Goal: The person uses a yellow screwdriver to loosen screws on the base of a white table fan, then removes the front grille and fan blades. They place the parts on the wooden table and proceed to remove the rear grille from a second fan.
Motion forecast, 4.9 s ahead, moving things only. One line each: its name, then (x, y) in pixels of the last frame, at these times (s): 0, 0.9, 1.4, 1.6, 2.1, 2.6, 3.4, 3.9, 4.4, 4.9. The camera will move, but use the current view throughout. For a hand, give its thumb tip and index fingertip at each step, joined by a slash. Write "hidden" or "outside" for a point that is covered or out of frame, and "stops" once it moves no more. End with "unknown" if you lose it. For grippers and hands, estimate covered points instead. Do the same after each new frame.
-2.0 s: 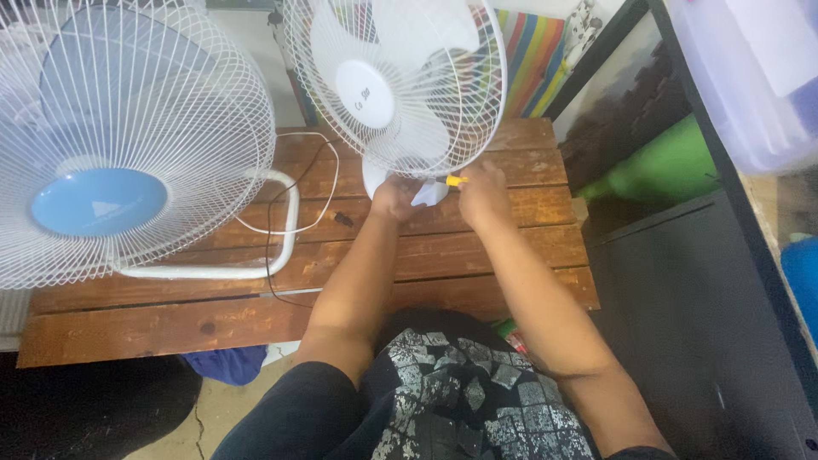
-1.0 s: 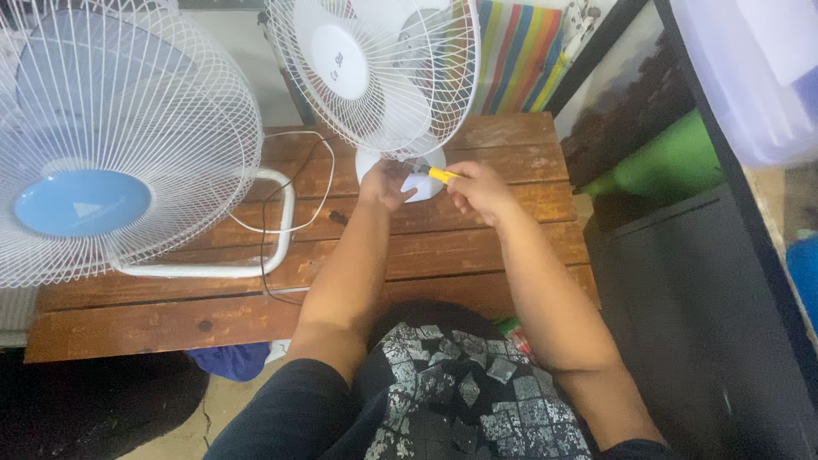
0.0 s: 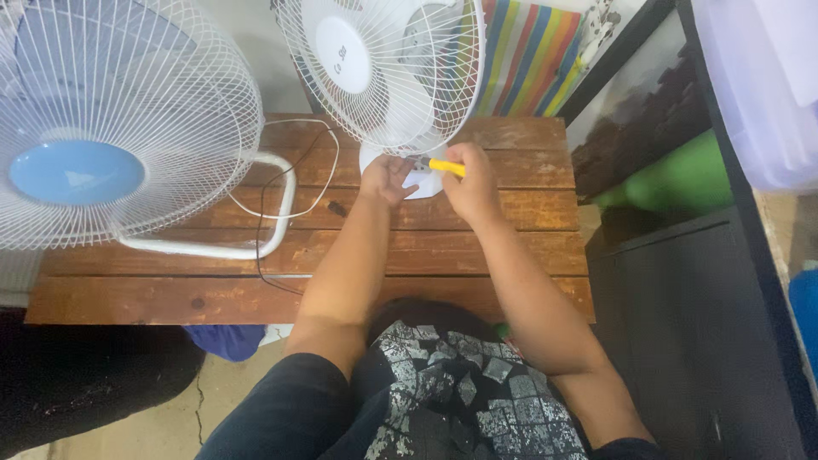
yellow screwdriver: (441, 165) (443, 173) (444, 178) (449, 175) (448, 167) (434, 170) (416, 169) (419, 169) (436, 173) (451, 175)
white table fan: (387, 66) (393, 69) (404, 72) (403, 72) (398, 64) (383, 65) (366, 80) (374, 80) (386, 72) (411, 65)
white front fan grille: (345, 55) (351, 59) (368, 65) (368, 62) (357, 49) (332, 45) (310, 57) (319, 58) (335, 51) (369, 50)
white plastic grille ring: (381, 49) (386, 49) (400, 51) (399, 51) (393, 46) (373, 45) (352, 60) (363, 61) (378, 51) (407, 45)
left hand: (390, 157)/(401, 148) (392, 155)/(404, 147) (400, 153)/(411, 149) (399, 153)/(410, 148) (394, 152)/(405, 146) (373, 148)/(387, 145) (360, 150)/(371, 155) (370, 158)/(380, 158) (383, 157)/(397, 154) (403, 152)/(414, 150)
right hand: (447, 172)/(452, 157) (456, 178)/(451, 166) (444, 181)/(455, 182) (447, 181)/(458, 175) (455, 179)/(455, 164) (442, 176)/(449, 167) (426, 177)/(433, 167) (433, 166)/(433, 160) (451, 181)/(445, 164) (463, 173)/(471, 180)

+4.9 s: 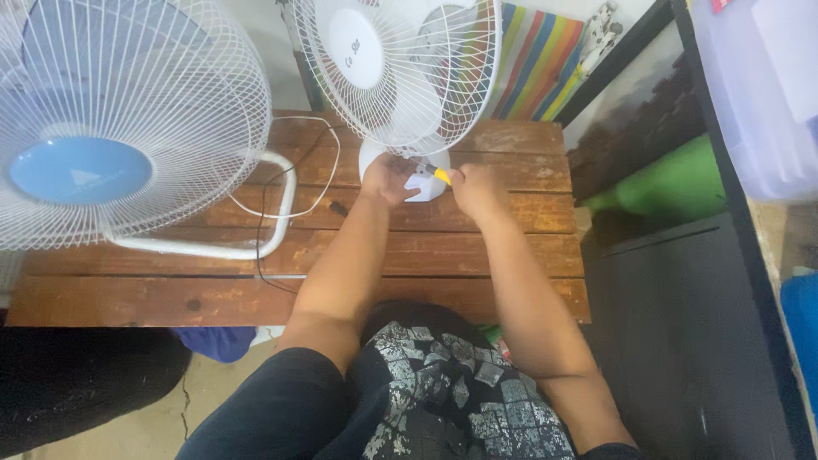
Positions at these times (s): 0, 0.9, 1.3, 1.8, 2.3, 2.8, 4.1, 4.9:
yellow screwdriver: (440, 174) (449, 165) (451, 164) (454, 168) (458, 176) (474, 211) (473, 223) (473, 223)
white table fan: (400, 64) (408, 62) (409, 64) (409, 73) (410, 78) (413, 101) (414, 90) (417, 96)
white front fan grille: (358, 49) (376, 59) (378, 63) (380, 73) (382, 85) (387, 127) (389, 146) (394, 167)
white plastic grille ring: (396, 45) (410, 45) (409, 49) (410, 54) (409, 62) (411, 83) (418, 89) (418, 111)
left hand: (393, 151)/(404, 149) (398, 154)/(413, 148) (402, 156)/(414, 150) (401, 161)/(414, 156) (408, 163)/(419, 157) (422, 179)/(419, 166) (406, 166)/(415, 158) (400, 182)/(405, 172)
right hand: (451, 172)/(459, 179) (457, 179)/(467, 169) (455, 175)/(469, 164) (460, 180)/(472, 163) (464, 188)/(475, 170) (474, 215)/(475, 215) (421, 186)/(433, 171) (424, 197)/(428, 189)

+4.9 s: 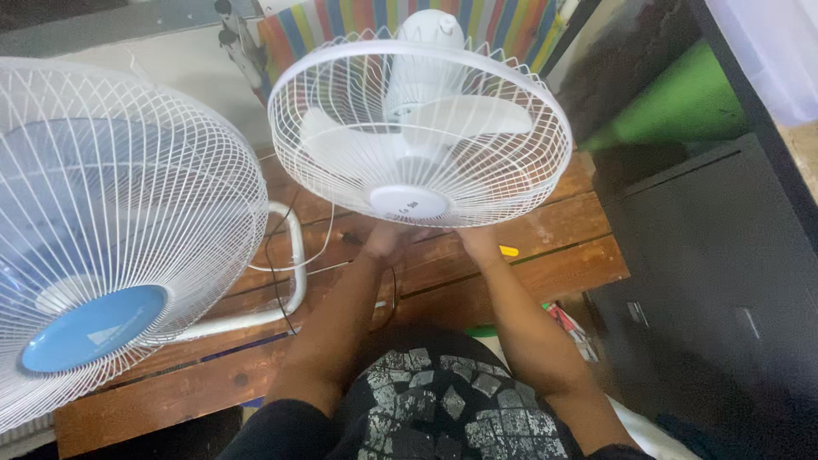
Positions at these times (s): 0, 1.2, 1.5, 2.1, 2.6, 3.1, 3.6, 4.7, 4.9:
white table fan: (419, 128) (439, 135) (437, 132) (445, 132) (448, 126) (471, 128) stops
white front fan grille: (410, 197) (420, 188) (410, 182) (410, 177) (413, 171) (343, 233) (376, 275) (403, 297) (399, 296)
white plastic grille ring: (419, 133) (419, 125) (417, 118) (425, 112) (430, 108) (421, 260) (421, 229) (429, 287) (457, 289)
left hand: (423, 214)/(423, 200) (481, 235)/(482, 224) (478, 229)/(478, 217) (467, 216)/(474, 216) (470, 213)/(476, 206) (492, 218)/(499, 200) (472, 255)/(479, 221) (323, 314)/(342, 295) (329, 321)/(339, 299)
right hand: (449, 217)/(451, 207) (467, 203)/(465, 197) (471, 208)/(469, 198) (470, 212)/(475, 202) (480, 210)/(478, 205) (501, 199)/(497, 195) (512, 197)/(506, 198) (514, 212)/(517, 211) (551, 207)/(549, 206)

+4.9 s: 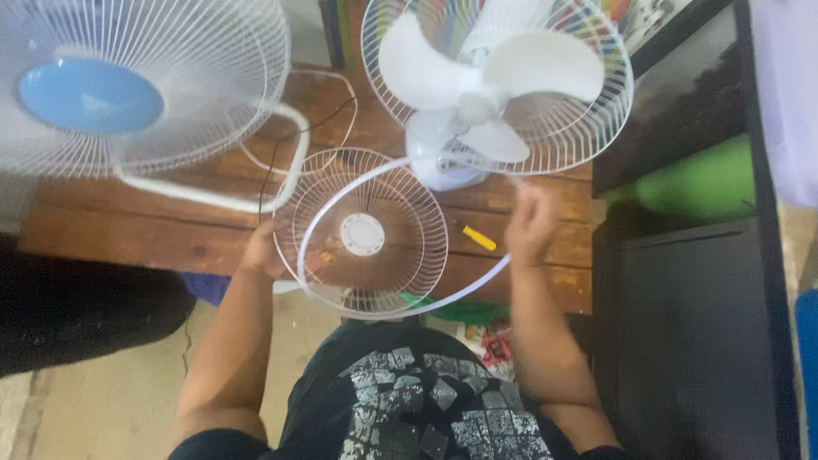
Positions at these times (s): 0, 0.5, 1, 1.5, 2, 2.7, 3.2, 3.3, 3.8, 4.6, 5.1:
yellow screwdriver: (476, 236) (476, 236) (476, 236) (476, 236) (476, 236) (476, 236) (476, 236) (565, 193) (529, 222) (424, 248) (401, 245)
white front fan grille: (362, 234) (363, 224) (370, 228) (363, 222) (353, 209) (373, 215) stops
white plastic grille ring: (412, 235) (517, 247) (580, 251) (530, 219) (530, 206) (532, 236) (555, 253) (554, 253) (551, 209) (531, 195) (534, 194)
left hand: (284, 220)/(303, 208) (271, 215)/(297, 198) (275, 218)/(304, 199) (269, 219)/(294, 199) (276, 215)/(282, 208) (406, 211)/(400, 188) (483, 207)/(489, 202) (487, 203)/(499, 195) (456, 226)/(470, 216) (396, 239)/(413, 235) (390, 236)/(406, 230)
right hand: (526, 192)/(525, 191) (611, 276)/(606, 277) (617, 333)/(611, 331) (540, 287)/(553, 293) (551, 274)/(543, 272) (605, 302)/(597, 299) (633, 324)/(622, 319) (630, 326)/(621, 321) (577, 290)/(575, 286) (500, 266)/(498, 267) (489, 255)/(487, 254)

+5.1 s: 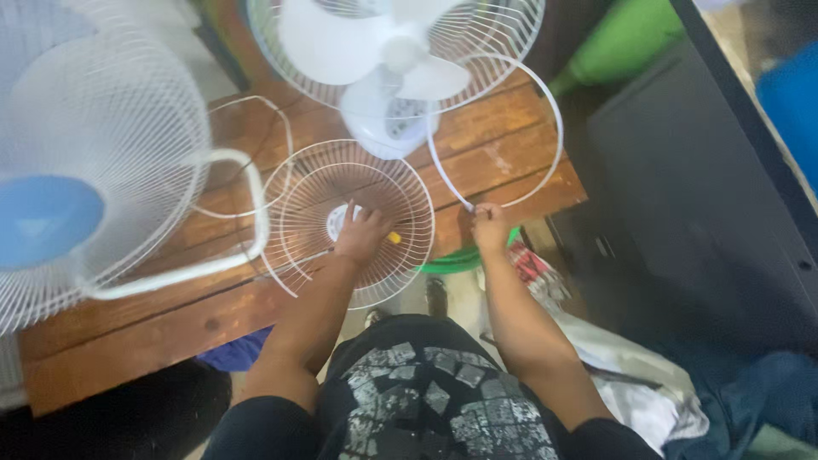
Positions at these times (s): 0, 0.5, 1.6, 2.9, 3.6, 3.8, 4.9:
yellow screwdriver: (391, 236) (240, 244) (238, 220) stops
white table fan: (399, 51) (399, 51) (399, 51) (411, 18) (417, 18) (422, 17) (411, 22)
white plastic grille ring: (495, 130) (522, 135) stops
left hand: (379, 233)/(391, 220) (252, 245)/(248, 245) (306, 171)/(291, 160) (411, 39)/(396, 71) (415, 42)/(403, 73) (425, 43)/(404, 78) (381, 38)/(383, 66)
right hand: (479, 207)/(477, 207) (374, 212)/(371, 213) (442, 140)/(442, 143) (433, 52)/(441, 56) (437, 56)/(439, 60) (432, 62)/(438, 63) (423, 63)/(430, 65)

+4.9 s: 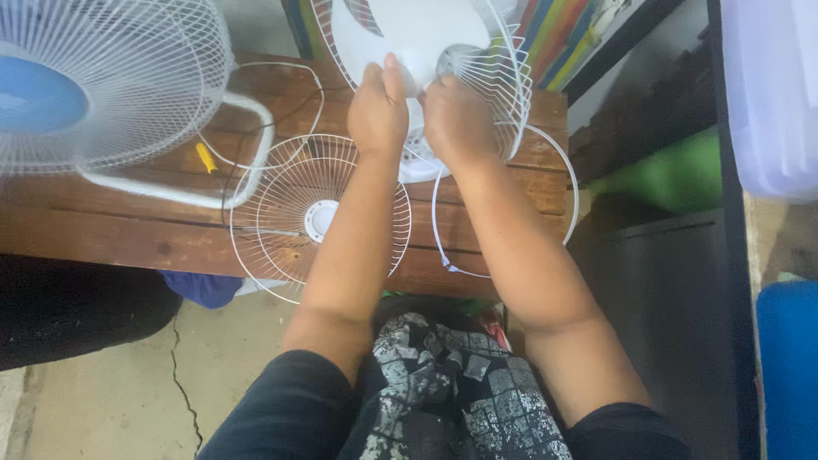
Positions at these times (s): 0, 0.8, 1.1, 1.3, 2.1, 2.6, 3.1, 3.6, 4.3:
left hand: (394, 58)/(391, 81) (415, 89)/(389, 97) (389, 94)/(381, 69) (412, 105)/(379, 57) (426, 97)/(394, 77) (373, 68)/(386, 70) (399, 77)/(397, 74) (386, 78)/(388, 79) (427, 84)/(395, 56)
right hand: (421, 97)/(428, 102) (437, 99)/(440, 100) (431, 99)/(438, 103) (431, 99)/(438, 102) (445, 92)/(448, 95) (440, 98)/(449, 98) (438, 100)/(450, 96) (440, 99)/(454, 96) (445, 99)/(453, 93)

